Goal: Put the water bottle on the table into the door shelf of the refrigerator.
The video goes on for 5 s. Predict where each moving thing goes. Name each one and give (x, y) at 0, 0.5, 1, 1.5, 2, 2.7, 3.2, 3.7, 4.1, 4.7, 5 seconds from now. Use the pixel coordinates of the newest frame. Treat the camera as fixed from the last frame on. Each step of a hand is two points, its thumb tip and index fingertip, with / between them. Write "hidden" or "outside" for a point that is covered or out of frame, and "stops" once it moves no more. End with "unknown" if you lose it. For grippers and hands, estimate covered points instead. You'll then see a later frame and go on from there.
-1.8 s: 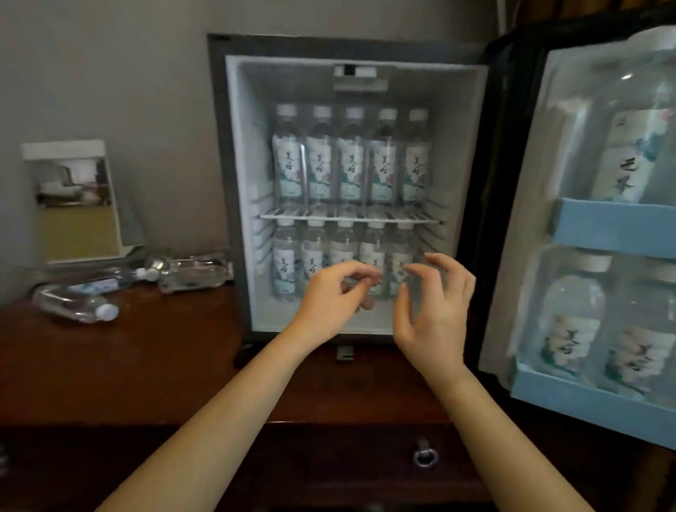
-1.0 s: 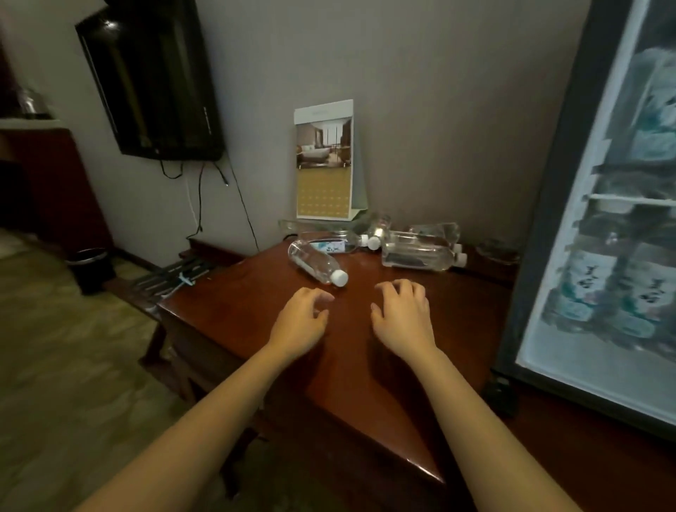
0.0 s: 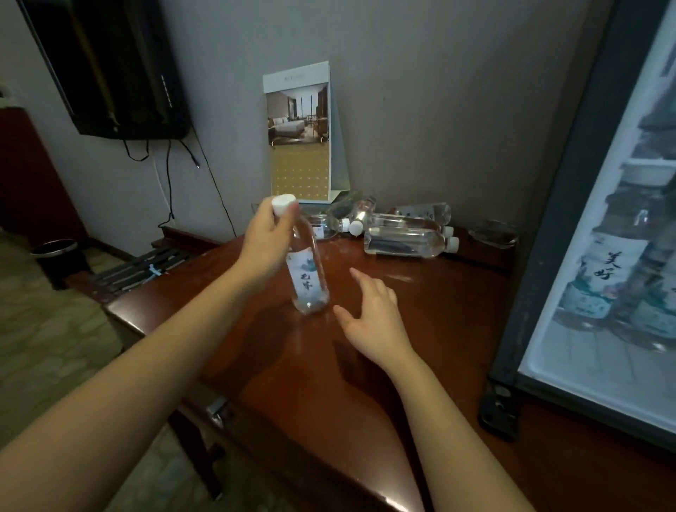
clear water bottle with white cap (无界 label): (302, 259) (330, 290) (355, 325) (443, 261) (460, 249) stops
clear water bottle with white cap (美好 label): (320, 227) (320, 227) (320, 227) (320, 227) (320, 227) (311, 230) (304, 265) (489, 411) hidden hidden hidden
left hand: (295, 202)/(299, 208) (338, 229)/(343, 233) (376, 273)/(380, 260) (370, 307)/(379, 298) (321, 256)/(313, 231) (311, 248)/(288, 226) (309, 281)/(300, 283) (440, 374)/(456, 379) unknown
right hand: (334, 304)/(350, 263) (316, 342)/(333, 288) (334, 381)/(357, 325) (415, 305)/(452, 281) (400, 236)/(440, 189) (347, 272)/(362, 276) (311, 297)/(332, 286) (458, 393)/(434, 373) unknown

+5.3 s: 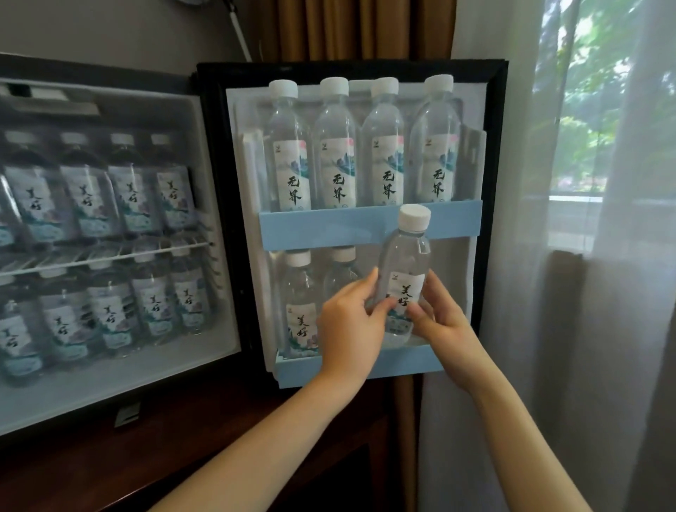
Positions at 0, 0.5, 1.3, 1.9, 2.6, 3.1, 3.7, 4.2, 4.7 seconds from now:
clear water bottle with white cap (美好 label): (401, 278) (402, 296) (383, 301) hidden hidden hidden hidden hidden hidden
left hand: (393, 298)/(372, 259) (398, 328)/(377, 290) (302, 315)/(309, 306) outside outside outside outside outside outside
right hand: (402, 305)/(404, 261) (403, 321)/(395, 281) (377, 293)/(384, 285) outside outside outside outside outside outside

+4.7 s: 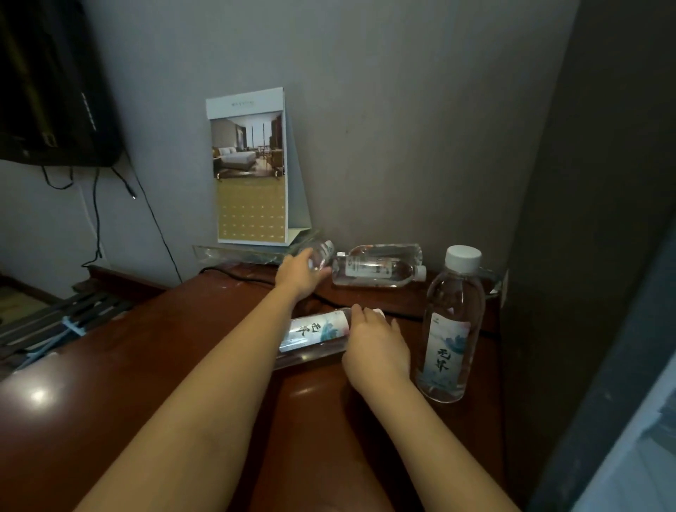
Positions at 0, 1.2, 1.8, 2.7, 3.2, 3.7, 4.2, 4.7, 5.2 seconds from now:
clear water bottle with white cap (无界 label): (319, 334) (325, 357) (328, 358) (335, 351) (337, 342) (336, 344) (318, 354) (328, 342) (328, 342)
clear water bottle with white cap (无界 label): (319, 257) (248, 311) (247, 302) stops
clear water bottle with white cap (无界 label): (377, 271) (377, 271) (390, 286) stops
clear water bottle with white cap (无界 label): (382, 253) (382, 253) (382, 253) (382, 253) (386, 256) (389, 258) (347, 187) (312, 271) (385, 451)
left hand: (330, 269)/(319, 268) (260, 256)/(268, 241) (341, 292)/(349, 263) (360, 312)/(353, 266) (354, 270)/(341, 250) (368, 267)/(355, 254) (359, 121)/(323, 132) (336, 124)/(312, 171) (342, 295)/(342, 332)
right hand: (352, 335)/(356, 294) (365, 396)/(351, 324) (366, 397)/(348, 323) (369, 392)/(346, 317) (364, 362)/(336, 305) (355, 360)/(333, 304) (352, 349)/(347, 300) (266, 381)/(327, 308) outside/(381, 459)

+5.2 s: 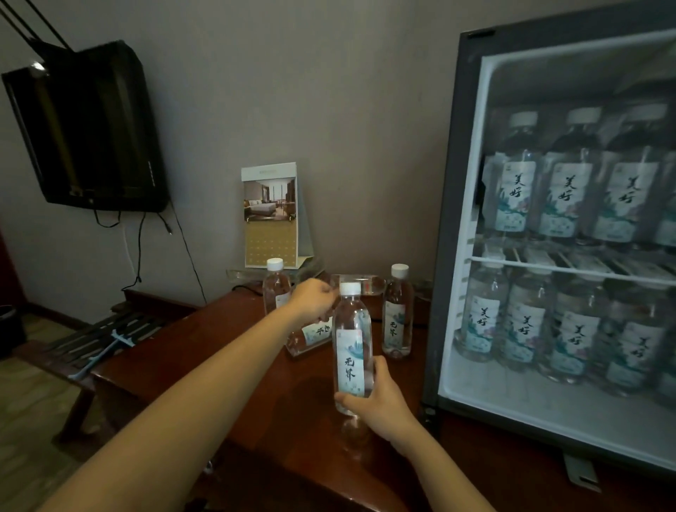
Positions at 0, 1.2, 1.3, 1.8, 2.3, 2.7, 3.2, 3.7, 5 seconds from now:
clear water bottle with white cap (无界 label): (367, 285) (370, 291) (369, 288) (345, 242) (372, 331) (388, 378) (548, 400) outside hidden
clear water bottle with white cap (无界 label): (353, 348) (361, 322) stops
left hand: (335, 289)/(335, 308) (355, 290)/(347, 281) (351, 283)/(346, 280) (353, 267)/(325, 244) (355, 382)/(337, 331) (397, 463)/(380, 385) outside/(534, 407) unknown
right hand: (334, 396)/(354, 364) (346, 358)/(364, 333) (346, 358)/(364, 334) (360, 346)/(371, 334) (336, 348)/(361, 321) (358, 405)/(388, 363) (531, 429)/(544, 378) outside unknown

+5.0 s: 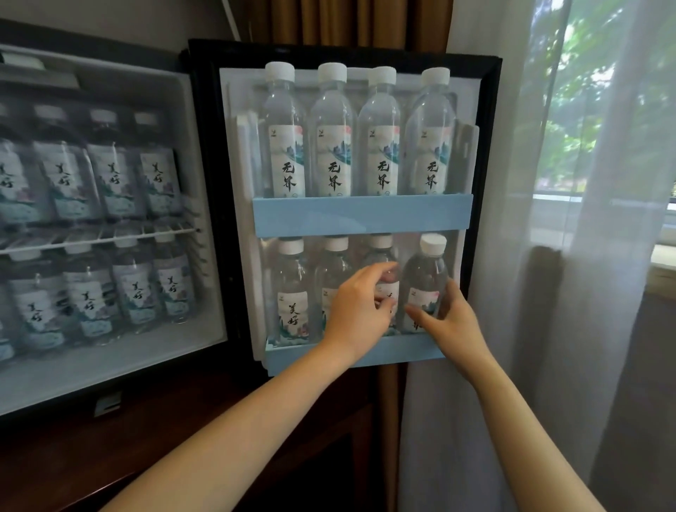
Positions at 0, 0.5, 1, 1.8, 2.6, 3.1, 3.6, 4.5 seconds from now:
clear water bottle with white cap (无界 label): outside outside outside outside outside outside outside (124, 167)
left hand: (391, 296)/(396, 260) (379, 313)/(382, 291) (242, 333)/(250, 320) outside outside outside outside (135, 215)/(120, 197)
right hand: (403, 307)/(421, 274) (415, 320)/(444, 266) (284, 335)/(279, 302) outside outside outside outside (112, 203)/(141, 172)

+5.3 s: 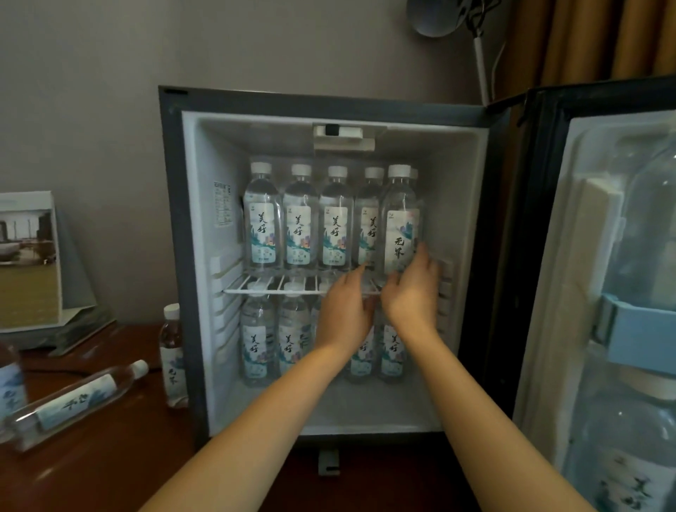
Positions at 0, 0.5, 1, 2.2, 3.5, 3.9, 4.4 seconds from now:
clear water bottle with white cap (无界 label): (76, 403) (76, 403) (86, 396) (39, 463) (364, 219) (361, 220) (357, 228)
left hand: (369, 290)/(364, 263) (106, 413)/(116, 393) (83, 412)/(65, 380) (76, 496)/(29, 455) (364, 270)/(333, 226) (363, 281)/(332, 235) (258, 353)/(272, 336)
right hand: (397, 273)/(420, 243) (174, 380)/(160, 379) (140, 420)/(122, 421) (61, 477)/(65, 432) (377, 265)/(377, 238) (380, 284)/(374, 246) (304, 330)/(287, 321)

